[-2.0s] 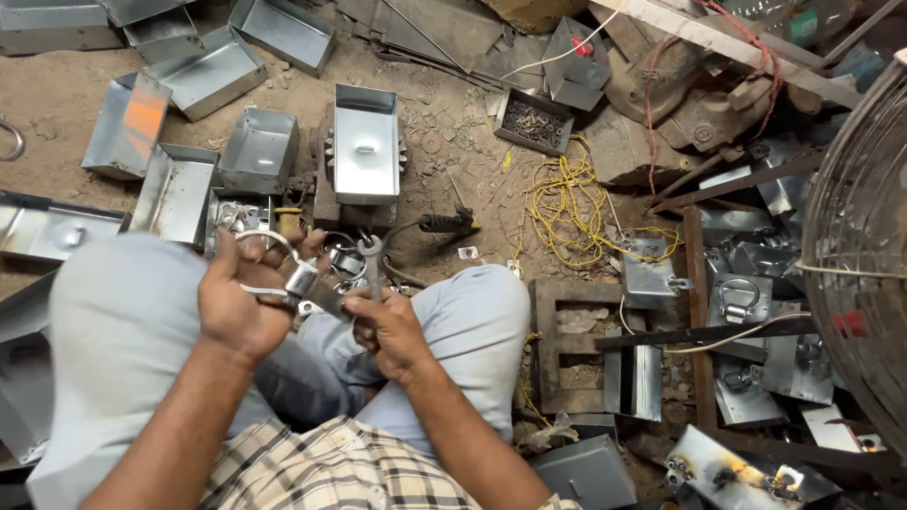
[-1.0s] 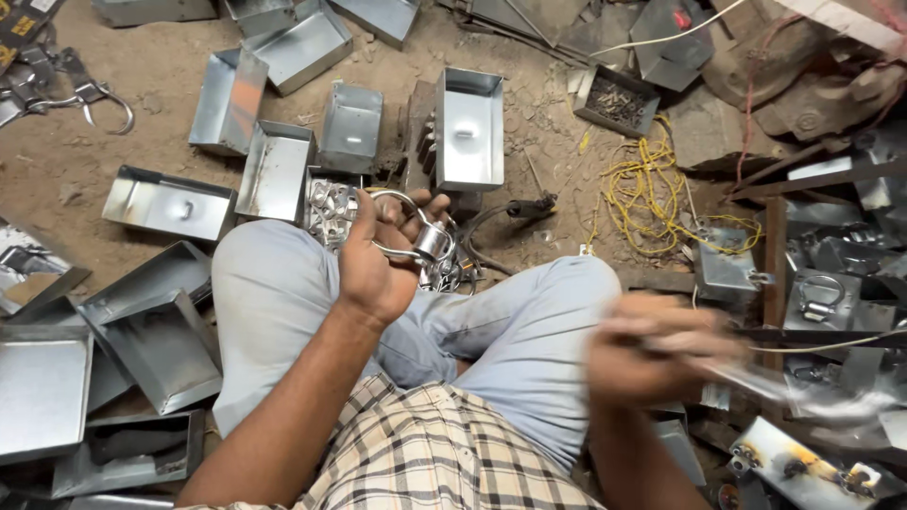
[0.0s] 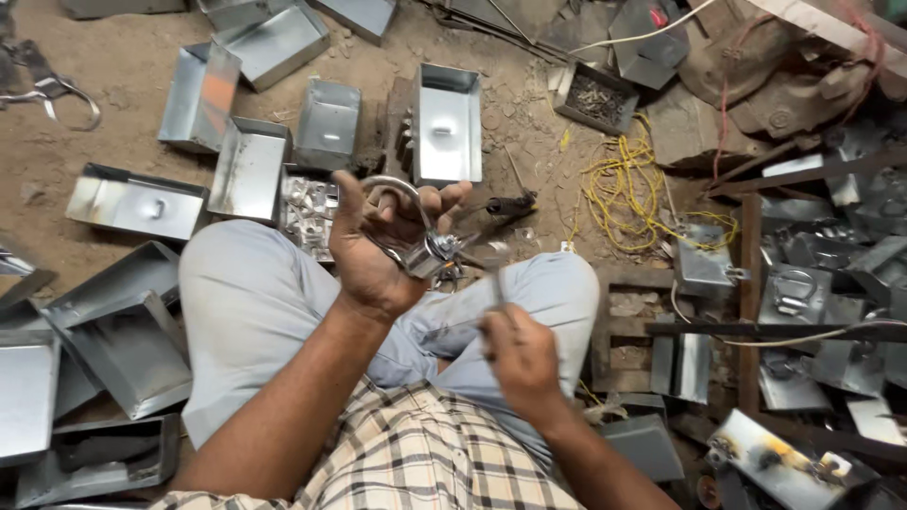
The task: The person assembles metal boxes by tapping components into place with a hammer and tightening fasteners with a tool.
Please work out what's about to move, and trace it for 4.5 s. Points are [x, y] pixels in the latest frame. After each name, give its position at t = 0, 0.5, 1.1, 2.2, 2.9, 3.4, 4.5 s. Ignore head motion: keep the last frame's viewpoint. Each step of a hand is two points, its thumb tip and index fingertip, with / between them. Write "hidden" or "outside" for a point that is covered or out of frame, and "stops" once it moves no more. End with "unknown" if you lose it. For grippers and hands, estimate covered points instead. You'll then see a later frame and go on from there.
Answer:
chrome ring handle latch: [415, 244] [409, 237] [421, 241] [394, 243] [443, 287] [426, 249] [441, 119]
steel open-end wrench: [500, 290] [568, 274] [476, 298] [568, 265] [488, 267] [485, 265] [546, 219]
left hand: [333, 169]/[384, 216] [303, 162]/[384, 200] [325, 183]/[405, 201] [304, 189]/[367, 194] [483, 315]/[481, 255] [371, 206]/[409, 202] [464, 78]/[453, 83]
right hand: [499, 325]/[488, 336] [572, 321]/[564, 314] [504, 330]/[488, 336] [543, 276]/[523, 278] [474, 281]/[464, 276] [481, 275]/[475, 273] [564, 215]/[567, 211]

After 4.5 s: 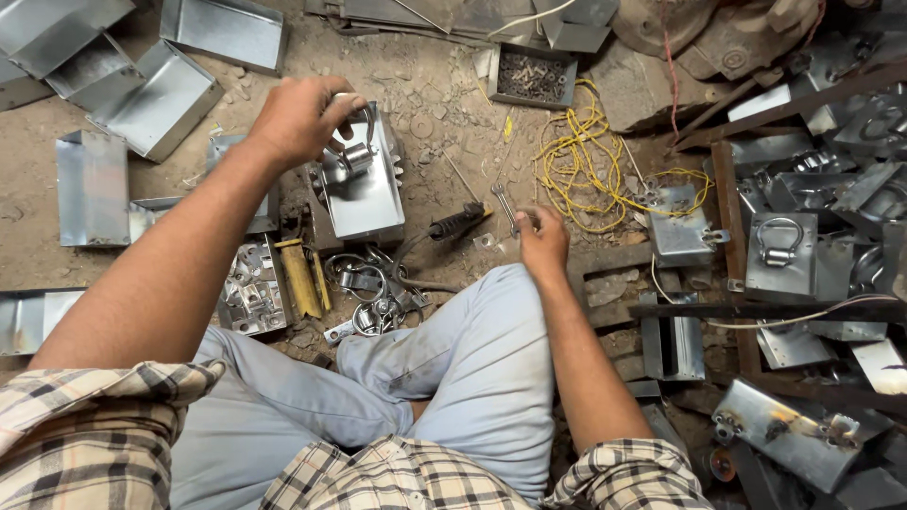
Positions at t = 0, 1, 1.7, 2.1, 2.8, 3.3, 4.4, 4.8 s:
chrome ring handle latch: [349, 153] hidden [358, 152] [362, 153] [368, 160] [368, 155] [364, 153] [373, 159]
wooden-handled hammer: hidden hidden hidden [597, 265] [420, 213] [460, 170] [421, 214] [441, 224]
right hand: [520, 215]/[523, 209] [561, 366]/[571, 353] [550, 312]/[551, 311] [601, 278]/[575, 303] [415, 220]/[419, 251] [459, 202]/[446, 234] [419, 227]/[421, 265] [444, 231]/[442, 269]

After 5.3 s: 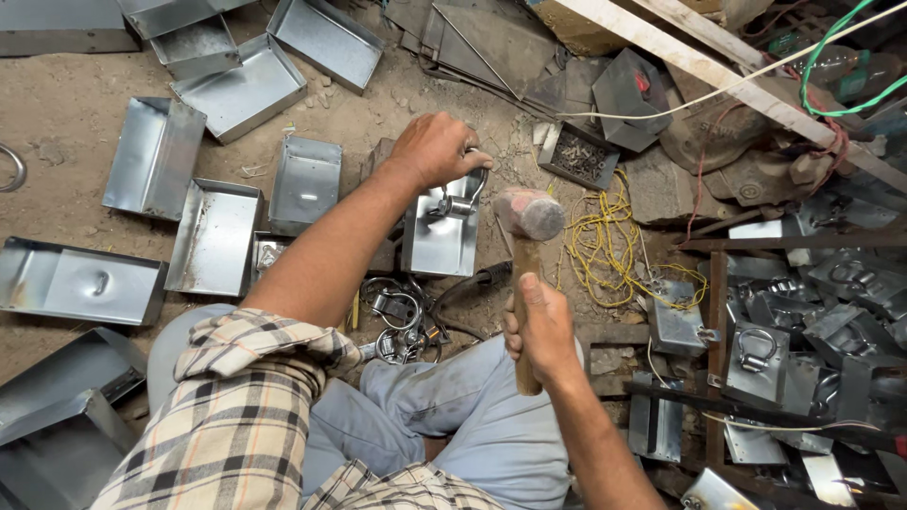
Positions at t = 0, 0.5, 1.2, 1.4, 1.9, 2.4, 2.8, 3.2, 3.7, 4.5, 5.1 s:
chrome ring handle latch: [459, 198] [459, 201] [458, 200] [452, 199] [447, 196] [452, 199] [448, 203] [446, 206] [445, 229] [438, 215] [447, 217]
wooden-handled hammer: [527, 264] [667, 311] [537, 261] [507, 256] [508, 249] [525, 253] [509, 254] [519, 273] [571, 395] [560, 393] [560, 391]
left hand: [492, 164]/[474, 152] [487, 167]/[469, 158] [483, 168]/[469, 157] [482, 165]/[463, 156] [477, 169]/[459, 157] [476, 166]/[461, 157] [477, 172]/[462, 158] [479, 174]/[461, 161] [439, 294]/[430, 274] [440, 173]/[449, 167] [436, 227]/[443, 219]
right hand: [535, 276]/[516, 308] [541, 267]/[526, 292] [554, 277]/[516, 289] [514, 271]/[504, 304] [518, 263]/[504, 301] [517, 267]/[506, 301] [509, 260]/[500, 294] [531, 280]/[513, 307] [585, 392]/[561, 416] [566, 394]/[547, 416] [561, 391]/[545, 413]

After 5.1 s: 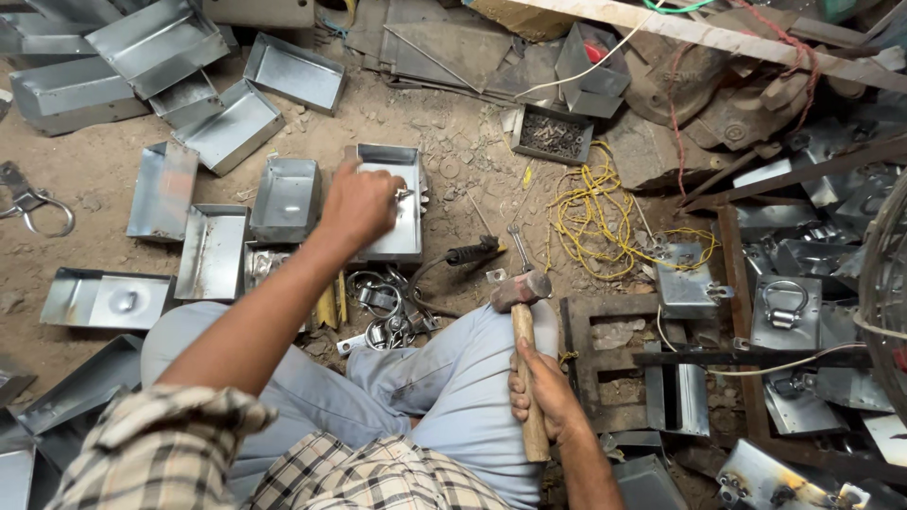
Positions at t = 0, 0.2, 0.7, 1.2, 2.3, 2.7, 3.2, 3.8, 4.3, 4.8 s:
chrome ring handle latch: [395, 191] [388, 210] [375, 177] hidden hidden hidden hidden hidden hidden hidden
galvanized metal box: [388, 203] [388, 203] [383, 174] [356, 190] [360, 183] [357, 182] [335, 188] [331, 190] [341, 186] [354, 190]
wooden-handled hammer: [524, 340] [524, 342] [524, 344] [522, 343] [429, 213] [428, 213] [565, 248] [567, 283] [567, 291] [567, 291]
left hand: [385, 201]/[393, 194] [414, 260]/[397, 245] [420, 215]/[379, 206] [307, 135]/[337, 175] [306, 137]/[305, 179] [299, 134]/[305, 175] [275, 142]/[302, 161] [274, 141]/[296, 164] [282, 139]/[303, 167] [289, 143]/[313, 181]
right hand: [524, 339]/[514, 364] [522, 341]/[513, 366] [522, 343]/[512, 368] [520, 341]/[512, 368] [437, 220]/[439, 254] [438, 216]/[437, 247] [560, 258]/[559, 277] [573, 294]/[582, 290] [520, 237]/[497, 247] [493, 230]/[479, 237]

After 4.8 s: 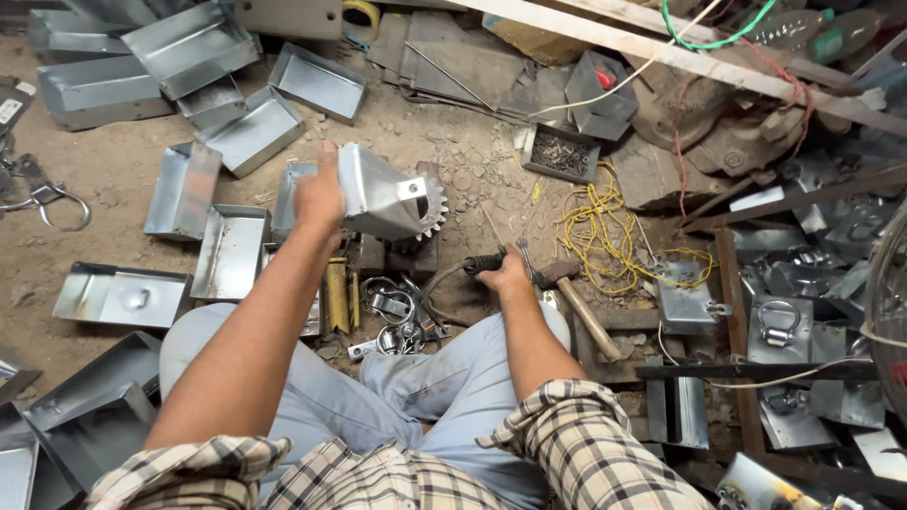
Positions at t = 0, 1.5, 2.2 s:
welding electrode holder: [489, 262] [445, 272] [451, 282]
right hand: [506, 238]/[492, 245] [427, 292]/[456, 262] [431, 300]/[460, 275]

